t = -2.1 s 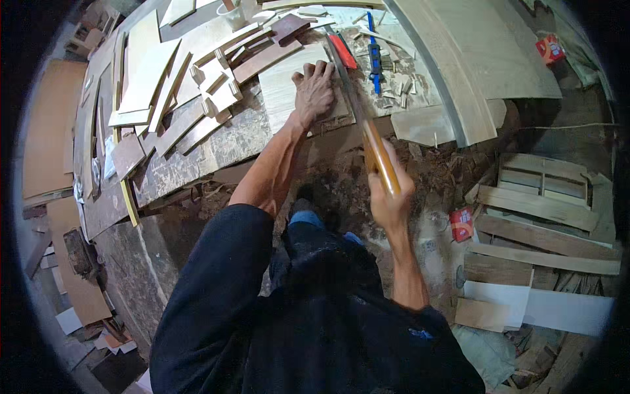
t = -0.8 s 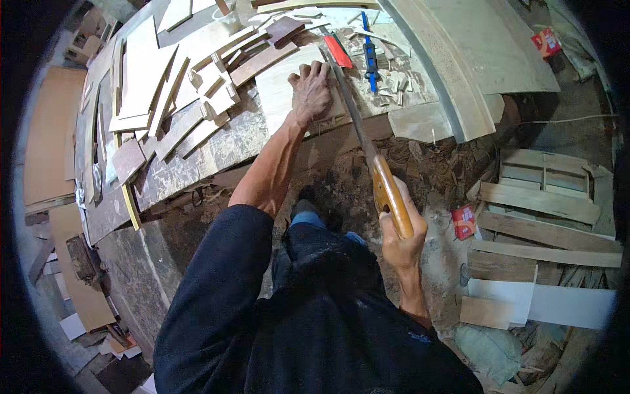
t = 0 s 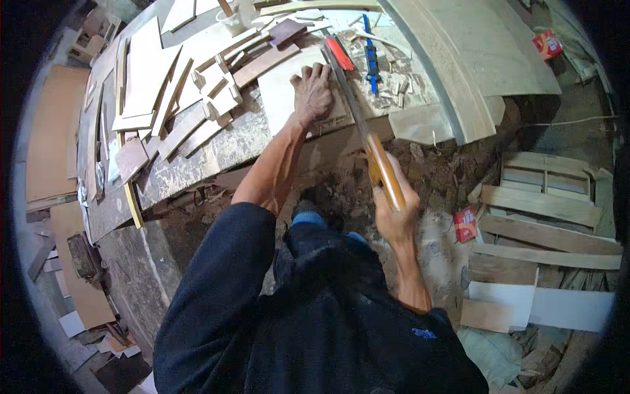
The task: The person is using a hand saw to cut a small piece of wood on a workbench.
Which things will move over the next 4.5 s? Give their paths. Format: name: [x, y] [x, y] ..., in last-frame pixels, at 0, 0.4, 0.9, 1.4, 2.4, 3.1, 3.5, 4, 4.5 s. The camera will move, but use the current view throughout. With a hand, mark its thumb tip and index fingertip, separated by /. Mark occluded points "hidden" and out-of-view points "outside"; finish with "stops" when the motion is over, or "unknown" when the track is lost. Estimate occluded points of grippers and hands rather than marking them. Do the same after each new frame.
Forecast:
hand saw with wooden handle: [364, 128] [359, 106] [353, 98] [353, 100] [358, 113] [366, 141] [360, 105] [356, 103] [355, 105]
right hand: [384, 191]/[388, 156] [379, 160]/[382, 127] [368, 149]/[374, 114] [366, 153]/[372, 120] [376, 171]/[381, 139] [382, 198]/[389, 167] [375, 161]/[379, 129] [370, 157]/[376, 125] [368, 159]/[377, 127]

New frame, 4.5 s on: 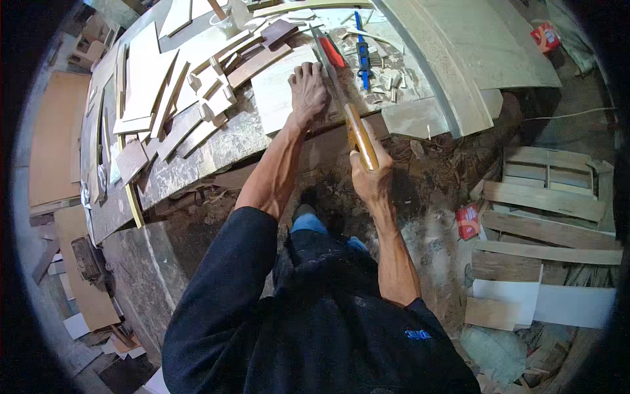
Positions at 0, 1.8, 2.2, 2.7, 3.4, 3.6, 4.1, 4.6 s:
hand saw with wooden handle: [345, 100] [351, 130] [348, 112] [341, 95] [358, 136] [343, 89] stops
right hand: [360, 153]/[367, 121] [369, 177]/[373, 146] [368, 165]/[370, 134] [358, 145]/[361, 114] [376, 193]/[382, 161] [363, 145]/[364, 116] [364, 146]/[366, 116] [367, 145]/[369, 115]

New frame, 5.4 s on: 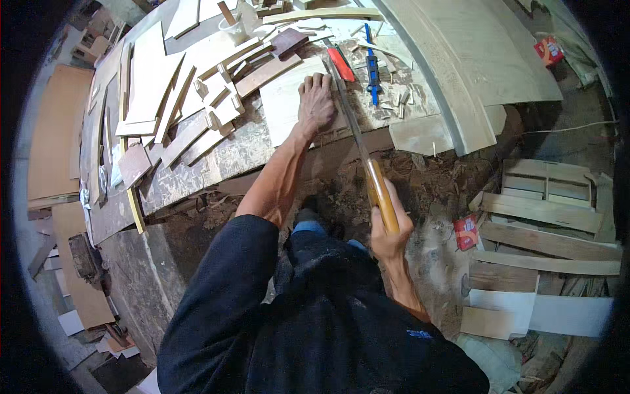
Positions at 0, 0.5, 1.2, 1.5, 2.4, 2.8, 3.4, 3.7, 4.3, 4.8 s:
hand saw with wooden handle: [363, 150] [360, 145] [353, 106] [366, 158] [351, 108] [351, 102] [365, 112] [365, 113] [365, 126] [361, 129]
left hand: [330, 98]/[330, 80] [329, 100]/[329, 78] [331, 97]/[332, 79] [327, 97]/[328, 79] [327, 97]/[327, 76] [334, 83]/[331, 80] [328, 88]/[325, 70] [323, 96]/[326, 79] [323, 98]/[325, 79] [327, 103]/[329, 83]
right hand: [380, 204]/[385, 175] [376, 197]/[382, 168] [368, 161]/[372, 131] [380, 208]/[387, 182] [361, 155]/[369, 126] [361, 153]/[373, 125] [375, 166]/[388, 140] [379, 169]/[390, 143] [380, 179]/[389, 152] [373, 184]/[382, 157]

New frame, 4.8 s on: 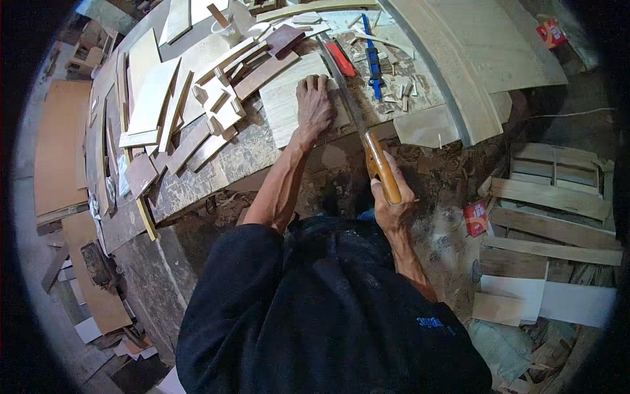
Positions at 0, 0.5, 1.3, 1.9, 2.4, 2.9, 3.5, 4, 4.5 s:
hand saw with wooden handle: [362, 126] [363, 135] [361, 133] [363, 134] [360, 135] [353, 109] [360, 134] [361, 126] [359, 106]
left hand: [326, 100]/[327, 79] [326, 96]/[326, 77] [326, 97]/[326, 78] [325, 88]/[324, 73] [321, 68]/[312, 54] [318, 67]/[312, 54] [321, 72]/[311, 62] stops
right hand: [377, 182]/[386, 154] [378, 189]/[385, 162] [377, 184]/[384, 156] [377, 190]/[387, 161] [374, 191]/[382, 163] [369, 172]/[375, 143] [378, 189]/[385, 159] [376, 178]/[382, 148] [381, 163]/[389, 135]

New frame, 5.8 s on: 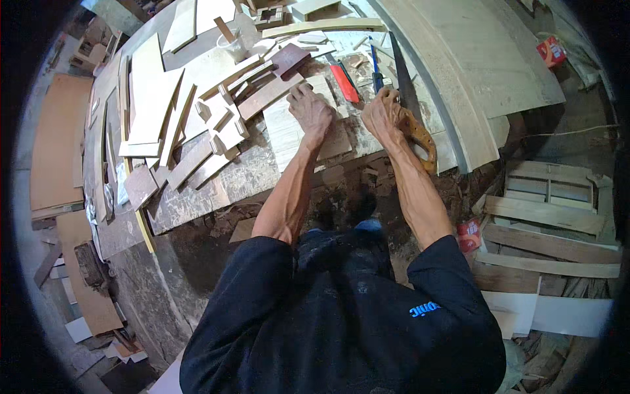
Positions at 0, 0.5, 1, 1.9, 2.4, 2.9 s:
small blue hacksaw: [377, 79] [372, 103] [356, 145] [359, 153] [359, 149] [356, 142]
left hand: [318, 96]/[309, 89] [321, 99]/[311, 90] [324, 99]/[314, 91] [330, 97]/[319, 84] [333, 120]/[335, 102] [331, 122]/[339, 110]
right hand: [369, 104]/[388, 90] [386, 134]/[384, 141] [367, 189]/[370, 165] [370, 195]/[373, 166] [368, 190]/[372, 160] [367, 185]/[370, 154]

